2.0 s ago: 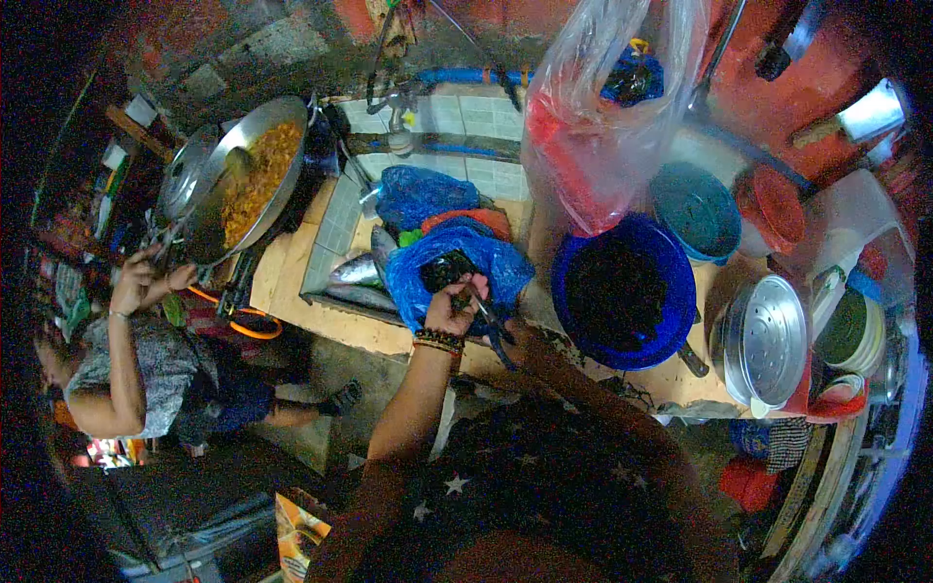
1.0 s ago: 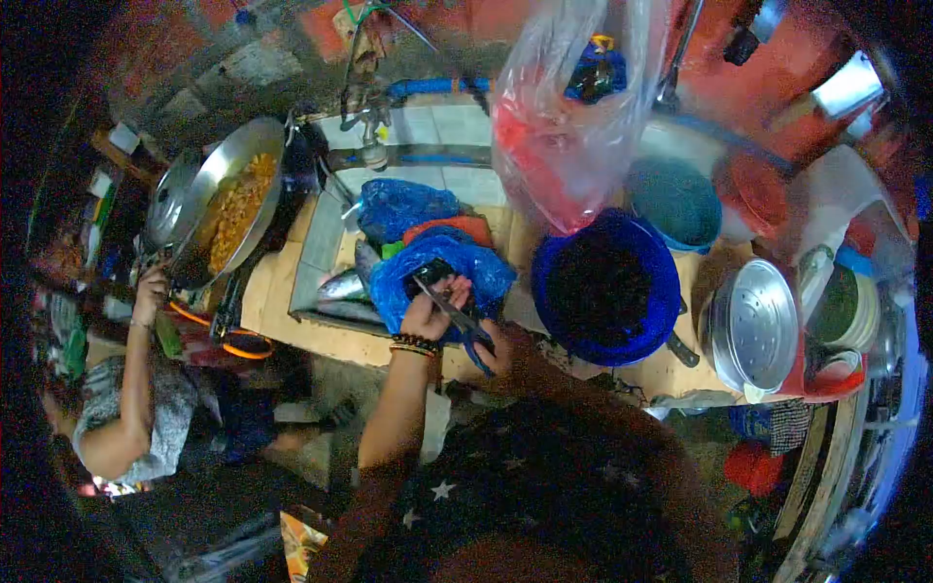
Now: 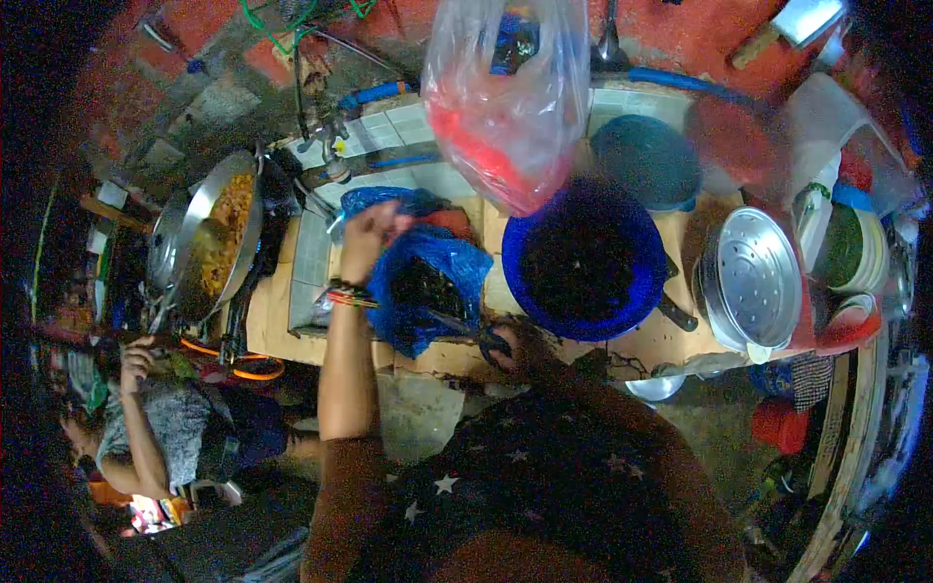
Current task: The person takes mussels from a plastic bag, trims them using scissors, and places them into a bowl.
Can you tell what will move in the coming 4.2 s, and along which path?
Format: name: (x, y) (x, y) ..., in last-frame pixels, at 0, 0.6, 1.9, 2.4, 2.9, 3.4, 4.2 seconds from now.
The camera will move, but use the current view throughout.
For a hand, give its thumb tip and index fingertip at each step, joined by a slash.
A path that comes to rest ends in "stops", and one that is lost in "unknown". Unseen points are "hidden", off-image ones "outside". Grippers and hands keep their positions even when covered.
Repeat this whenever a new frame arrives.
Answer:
blue-handled scissors: (478, 335) (480, 340) (499, 315) (495, 315) (492, 321) (493, 320) (499, 316)
dark mussel: hidden hidden (418, 282) (420, 284) (488, 262) hidden hidden
left hand: (393, 211)/(395, 210) (511, 245)/(513, 231) (423, 285)/(422, 277) (403, 287)/(403, 282) (505, 269)/(505, 253) (464, 55)/(455, 45) (457, 295)/(439, 271)
right hand: (491, 350)/(494, 328) (491, 356)/(489, 333) (515, 326)/(505, 317) (508, 332)/(505, 317) (498, 333)/(493, 316) (505, 332)/(503, 318) (507, 325)/(509, 311)

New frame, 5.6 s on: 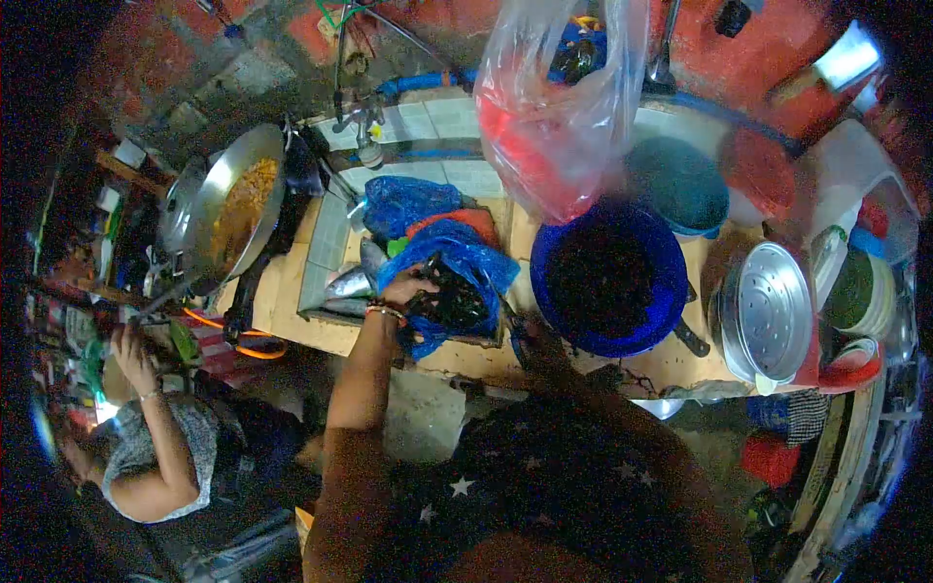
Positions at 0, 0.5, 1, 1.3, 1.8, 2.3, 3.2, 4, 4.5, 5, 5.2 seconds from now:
blue-handled scissors: (515, 324) (511, 324) (520, 326) (520, 327) (515, 330) (513, 335) (588, 351) (619, 311) (675, 321) (678, 333) (672, 332)
handful of mussels: (427, 299) (492, 255) (615, 268) hidden hidden hidden hidden hidden hidden hidden hidden
dark mussel: hidden hidden hidden hidden (597, 270) (580, 283) (581, 283) hidden hidden hidden hidden
left hand: (437, 289)/(437, 274) (503, 264)/(503, 242) (619, 243)/(614, 237) (625, 246)/(622, 240) (593, 278)/(586, 272) (579, 288)/(583, 280) (580, 272)/(581, 269) (589, 285)/(592, 275) (388, 244)/(372, 229) (582, 253)/(591, 244) (590, 251)/(593, 247)
right hand: (524, 341)/(524, 327) (518, 337)/(519, 322) (524, 345)/(523, 326) (522, 346)/(524, 329) (514, 342)/(518, 326) (511, 346)/(514, 330) (591, 370)/(568, 373) (642, 332)/(609, 339) (693, 331)/(657, 343) (688, 339)/(659, 355) (682, 340)/(654, 355)

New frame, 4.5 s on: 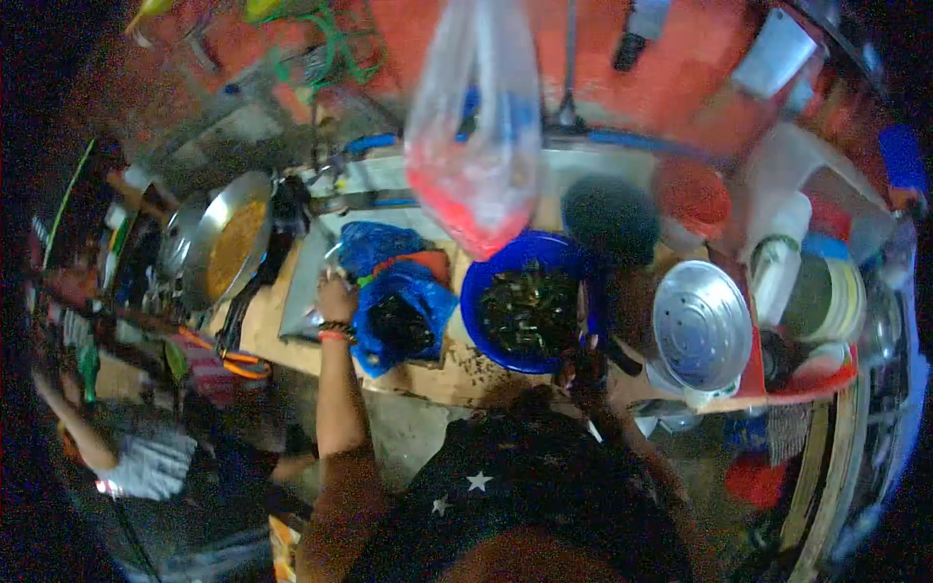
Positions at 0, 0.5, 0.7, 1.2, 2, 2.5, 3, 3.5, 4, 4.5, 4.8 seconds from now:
blue-handled scissors: (583, 338) (583, 348) (582, 349) (491, 343) (397, 345) (388, 349) (415, 334) (413, 332) (414, 344) (422, 348) (443, 353)
dark mussel: hidden hidden (522, 277) (446, 297) (385, 323) (386, 323) (391, 321) (391, 317) (399, 323) (397, 329) (393, 313)
left hand: (348, 278)/(335, 265) (511, 285)/(520, 277) (517, 283)/(521, 279) (447, 280)/(456, 281) (387, 317)/(389, 311) (381, 314)/(388, 311) (383, 310)/(391, 304) (385, 305)/(395, 301) (384, 306)/(397, 301) (398, 324)/(404, 323) (387, 300)/(400, 305)
right hand: (602, 346)/(567, 359) (593, 353)/(565, 368) (592, 355)/(566, 370) (486, 366)/(488, 366) (405, 372)/(407, 354) (404, 366)/(414, 357) (422, 349)/(429, 340) (419, 344)/(426, 340) (416, 352)/(420, 345) (420, 359)/(429, 359) (446, 369)/(454, 368)

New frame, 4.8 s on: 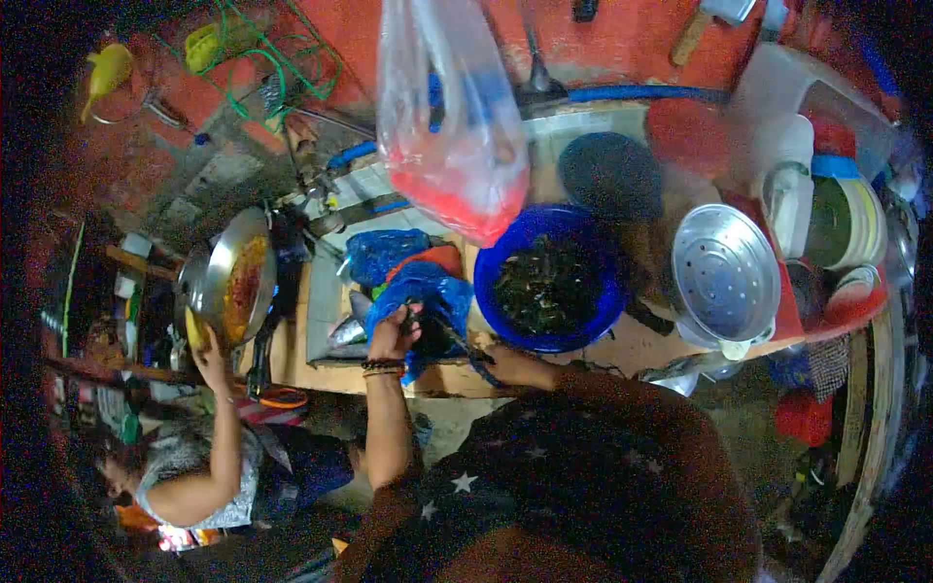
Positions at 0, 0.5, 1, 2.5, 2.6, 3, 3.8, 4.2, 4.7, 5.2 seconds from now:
blue-handled scissors: (466, 348) (472, 355) (489, 359) hidden hidden hidden hidden (398, 395) (408, 351) (401, 354)
dark mussel: (410, 318) (418, 299) hidden hidden hidden hidden hidden hidden hidden hidden
left hand: (401, 306)/(415, 308) (408, 289)/(421, 284) (453, 253)/(459, 246) (451, 329)/(440, 318) (449, 327)/(437, 317) (436, 320)/(423, 313) (402, 326)/(407, 325) (405, 324)/(412, 333) (389, 320)/(406, 317) (397, 318)/(408, 316)
right hand: (472, 365)/(481, 361) (487, 373)/(495, 367) (506, 381)/(509, 373) (573, 363)/(574, 350) (571, 363)/(573, 351) (567, 367)/(568, 354) (536, 391)/(529, 372) (422, 400)/(416, 379) (420, 369)/(421, 354) (411, 364)/(411, 344)

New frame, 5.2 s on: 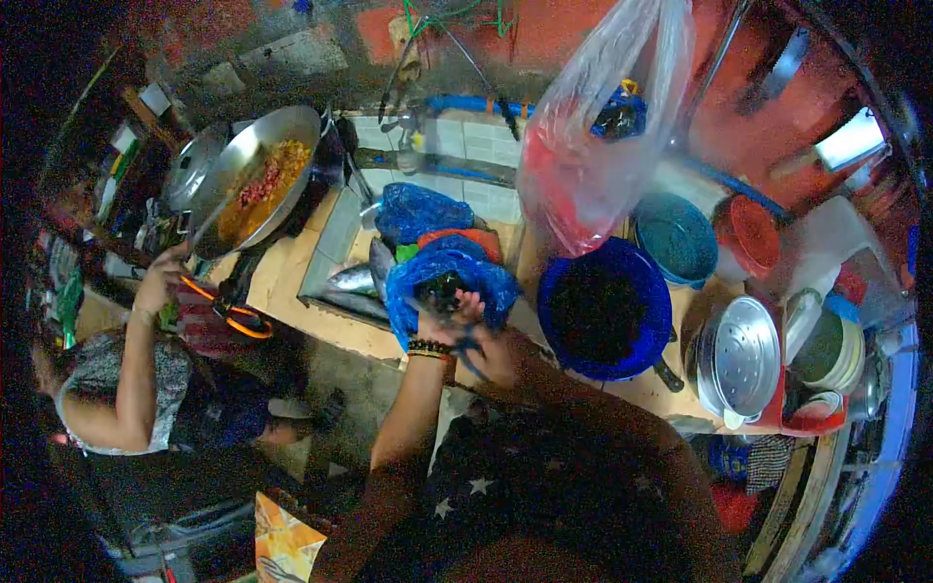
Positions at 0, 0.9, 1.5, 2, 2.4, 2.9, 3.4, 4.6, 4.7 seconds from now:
blue-handled scissors: (459, 335) (477, 329) (537, 323) (553, 350) (553, 353) (586, 305) (627, 319) (606, 353) (610, 353)
dark mussel: hidden hidden hidden hidden (454, 294) (560, 322) (584, 319) (602, 305) (604, 305)
left hand: (438, 289)/(456, 292) (426, 292)/(463, 292) (431, 293)/(430, 286) (459, 288)/(454, 275) (456, 294)/(449, 286) (554, 327)/(557, 319) (577, 321)/(575, 324) (598, 297)/(597, 294) (600, 297)/(600, 294)
right hand: (468, 349)/(473, 328) (479, 350)/(488, 334) (536, 342)/(540, 342) (551, 370)/(555, 359) (554, 374)/(555, 363) (579, 325)/(574, 324) (614, 339)/(615, 320) (607, 374)/(591, 385) (613, 374)/(596, 385)

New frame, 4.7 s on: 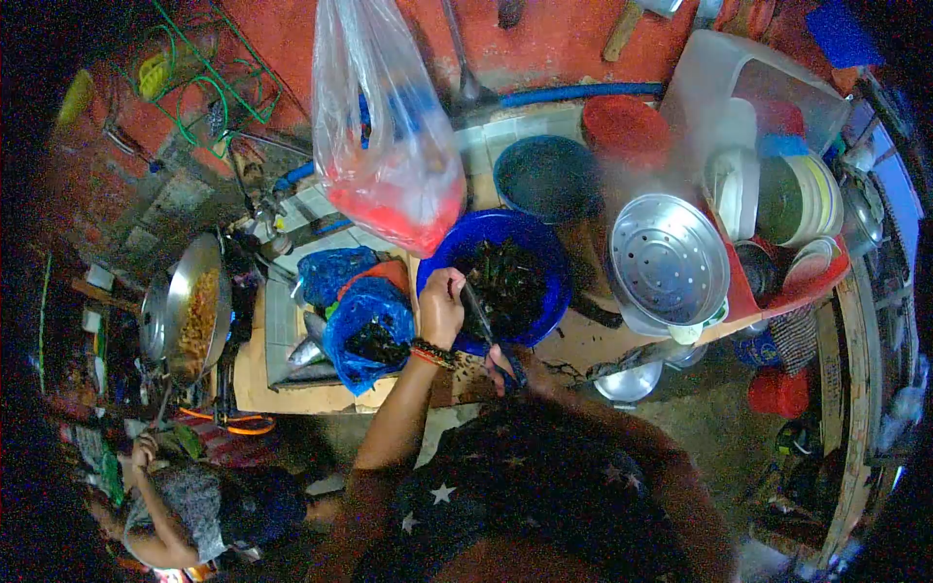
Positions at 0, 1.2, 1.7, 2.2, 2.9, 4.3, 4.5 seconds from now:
blue-handled scissors: (484, 329) (574, 322) (569, 326) (526, 337) (514, 332) (538, 321) (568, 310)
left hand: (458, 281)/(455, 278) (491, 298)/(499, 292) (505, 296)/(506, 293) (488, 275)/(490, 272) (491, 285)/(493, 283) (422, 287)/(422, 288) (317, 308)/(305, 299)
right hand: (492, 349)/(489, 364) (579, 337)/(569, 340) (570, 348)/(565, 354) (534, 348)/(524, 373) (533, 348)/(508, 370) (563, 326)/(523, 354) (579, 330)/(557, 342)

